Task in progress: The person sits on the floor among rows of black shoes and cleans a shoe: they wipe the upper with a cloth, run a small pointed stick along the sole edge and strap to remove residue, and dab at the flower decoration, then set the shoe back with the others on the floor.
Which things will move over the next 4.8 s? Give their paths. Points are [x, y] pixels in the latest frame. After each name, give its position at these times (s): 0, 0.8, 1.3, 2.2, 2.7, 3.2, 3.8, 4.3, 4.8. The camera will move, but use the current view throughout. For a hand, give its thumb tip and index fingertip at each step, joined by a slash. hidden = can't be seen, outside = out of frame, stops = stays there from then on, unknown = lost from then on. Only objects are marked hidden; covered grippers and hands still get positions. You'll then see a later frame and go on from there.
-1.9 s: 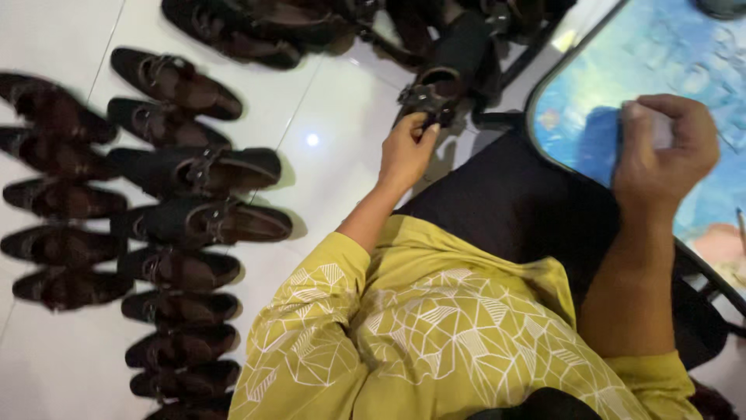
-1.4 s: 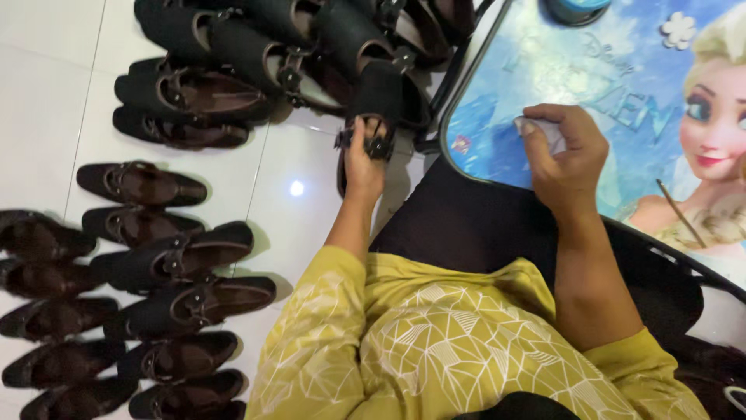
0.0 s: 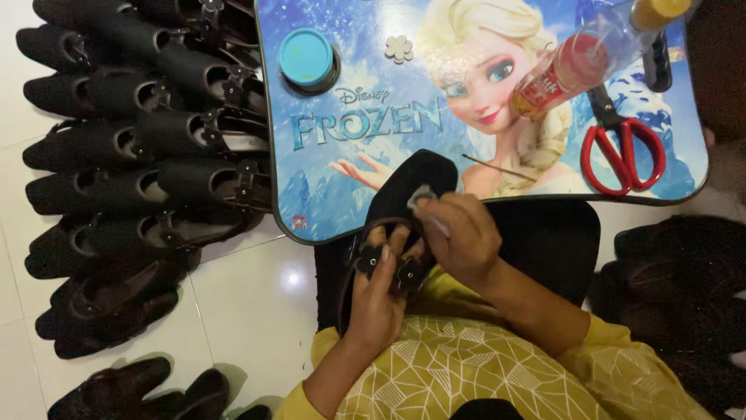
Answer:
black shoe with flower strap: [394, 237] [361, 131] [393, 117] [393, 117] [400, 127] [418, 128] [436, 120] [422, 108] [426, 106]
small white cloth: [425, 208] outside hidden hidden hidden [411, 150] [425, 157] [438, 163] [450, 171]
left hand: [383, 254]/[389, 223] [351, 110]/[369, 104] [321, 109]/[315, 87] [318, 187]/[326, 185] [370, 187]/[408, 178] [383, 195]/[377, 176] [393, 179]/[408, 209] [398, 149]/[403, 140] [411, 144]/[410, 136]
right hand: [430, 191]/[435, 186] outside outside [559, 41]/[565, 20] [520, 66]/[522, 43] [424, 173]/[414, 162] [452, 179]/[448, 173] [442, 184]/[430, 161] [447, 192]/[434, 177]

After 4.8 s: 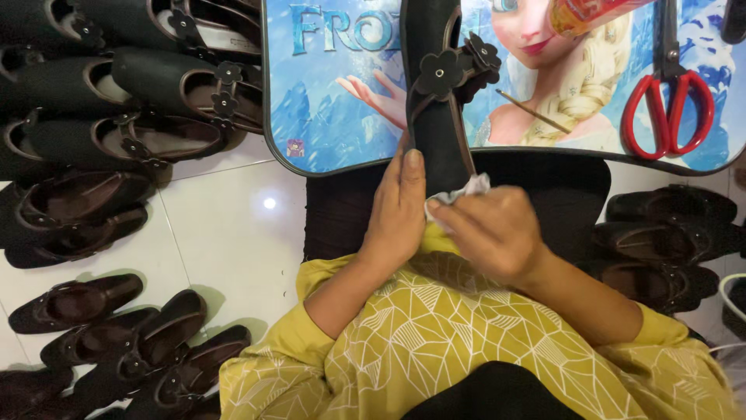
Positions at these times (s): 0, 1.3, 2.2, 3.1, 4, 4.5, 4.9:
black shoe with flower strap: [437, 87] [461, 81] [427, 103] [421, 94] [392, 58] [388, 60] [409, 57]
small white cloth: [457, 195] [521, 208] outside outside outside [570, 27] [506, 89]
plastic bottle with red label and yellow cap: [600, 9] [600, 9] [600, 9] outside outside outside outside
left hand: [415, 154]/[414, 130] [461, 163]/[429, 115] [416, 184]/[406, 136] [414, 165]/[408, 131] [344, 104]/[448, 85] [334, 114]/[440, 91] [344, 110]/[433, 107]
right hand: [448, 214]/[437, 203] [501, 188]/[510, 190] outside outside outside [533, 26]/outside [483, 94]/[487, 62]

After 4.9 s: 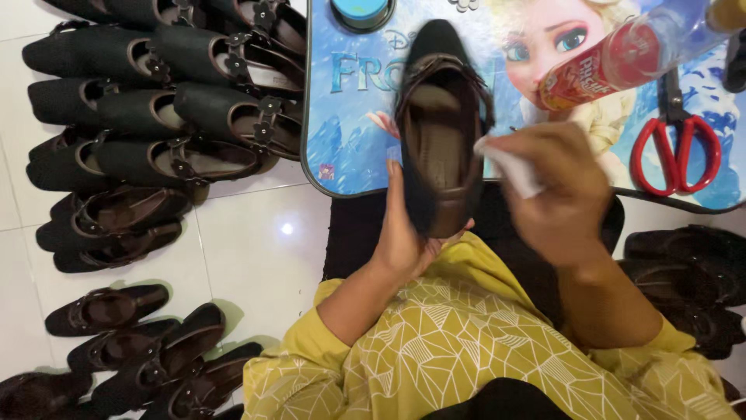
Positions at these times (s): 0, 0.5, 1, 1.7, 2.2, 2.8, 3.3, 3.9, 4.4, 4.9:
black shoe with flower strap: [439, 126] [427, 120] [436, 122] [417, 200] [410, 194] [410, 196] [411, 196] [409, 187] [389, 140] [395, 136]
small white cloth: [511, 167] [474, 223] [486, 222] [510, 106] [468, 113] [431, 162] [507, 116] [622, 146] stops
thin pointed stick: [539, 159] [539, 159] [539, 159] [539, 159] [539, 159] [539, 159] [532, 155] [524, 149] [524, 212] [487, 225]
left hand: [391, 167]/[457, 168] [429, 170]/[395, 131] [435, 171]/[401, 130] [376, 252]/[388, 219] [367, 246]/[386, 220] [374, 248]/[386, 215] [370, 246]/[386, 215] [377, 238]/[399, 219] [399, 184]/[372, 151] unknown
right hand: [495, 167]/[497, 150] [472, 206]/[478, 195] [485, 195]/[496, 192] [498, 102]/[500, 94] [442, 114]/[446, 100] [429, 155]/[423, 137] [498, 117]/[496, 101] [527, 156]/[537, 141] [525, 212]/[532, 210] [489, 224]/[498, 222]

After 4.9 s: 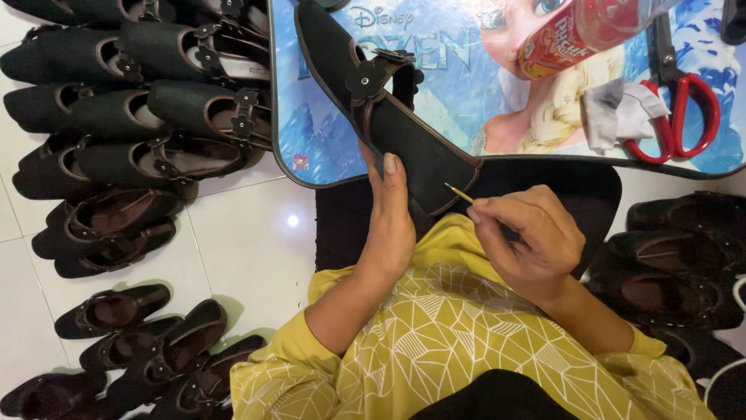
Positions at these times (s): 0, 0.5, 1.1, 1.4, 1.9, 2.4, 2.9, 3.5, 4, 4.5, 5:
black shoe with flower strap: [372, 116] [378, 112] [378, 110] [378, 109] [378, 108] [379, 104] [379, 104] [380, 90] [380, 83] stops
thin pointed stick: [478, 205] [477, 205] [476, 201] [475, 203] [477, 203] [478, 197] [483, 195] [503, 179] [480, 178] [484, 189] [485, 180]
right hand: [478, 205]/[486, 202] [484, 199]/[482, 193] [470, 204]/[478, 195] [481, 198]/[478, 192] [473, 205]/[479, 196] [473, 201]/[480, 192] [477, 199]/[485, 189] [496, 181]/[507, 168] [483, 177]/[482, 166] [482, 184]/[489, 172] [476, 179]/[484, 167]

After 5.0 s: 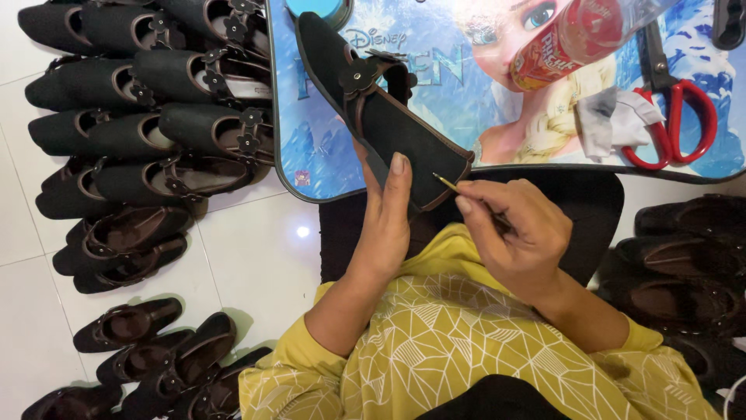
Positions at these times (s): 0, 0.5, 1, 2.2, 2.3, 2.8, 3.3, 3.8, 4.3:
black shoe with flower strap: [377, 111] [377, 111] [377, 111] [403, 186] [405, 196] [421, 225] [417, 219] stops
thin pointed stick: [470, 198] [476, 193] [473, 196] hidden hidden [474, 188] [465, 177] [476, 176] [468, 175]
left hand: [396, 158]/[362, 122] [393, 159]/[362, 125] [394, 161]/[356, 125] [354, 228]/[362, 165] [333, 201]/[370, 153] [389, 175]/[415, 170] [386, 161]/[436, 162] [388, 160]/[435, 162] [387, 156]/[428, 156]
right hand: [463, 196]/[469, 186] [471, 193]/[479, 180] [470, 196]/[473, 186] [463, 239]/[463, 234] [446, 259]/[447, 254] [474, 191]/[477, 179] [466, 179]/[463, 169] [478, 175]/[477, 163] [468, 176]/[468, 167]

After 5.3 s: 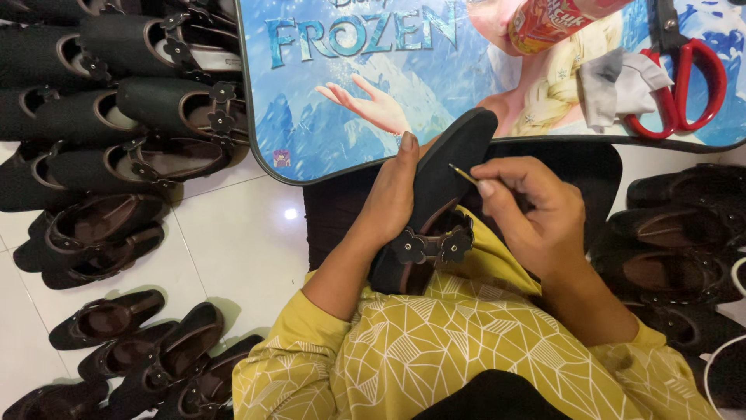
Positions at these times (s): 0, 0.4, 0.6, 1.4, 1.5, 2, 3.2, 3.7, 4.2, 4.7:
black shoe with flower strap: [434, 204] [442, 207] [448, 209] [429, 224] [421, 223] [413, 219] stops
thin pointed stick: [483, 186] [492, 198] [500, 200] [495, 184] [491, 183] [473, 167] [468, 172] [468, 170] [470, 172] [464, 165]
left hand: [409, 135]/[454, 134] [431, 139]/[461, 136] [438, 143]/[465, 138] [411, 143]/[459, 157] [409, 146]/[454, 159] [397, 145]/[419, 143] [397, 145]/[411, 140] [398, 144]/[412, 142] [397, 149]/[410, 140] [395, 147]/[414, 146]
right hand: [482, 184]/[479, 174] [490, 200]/[491, 189] [503, 199]/[498, 189] [491, 182]/[496, 171] [486, 181]/[491, 171] [465, 168]/[469, 155] [467, 169]/[467, 161] [469, 163]/[470, 158] [462, 167]/[468, 160] [467, 169]/[461, 167]

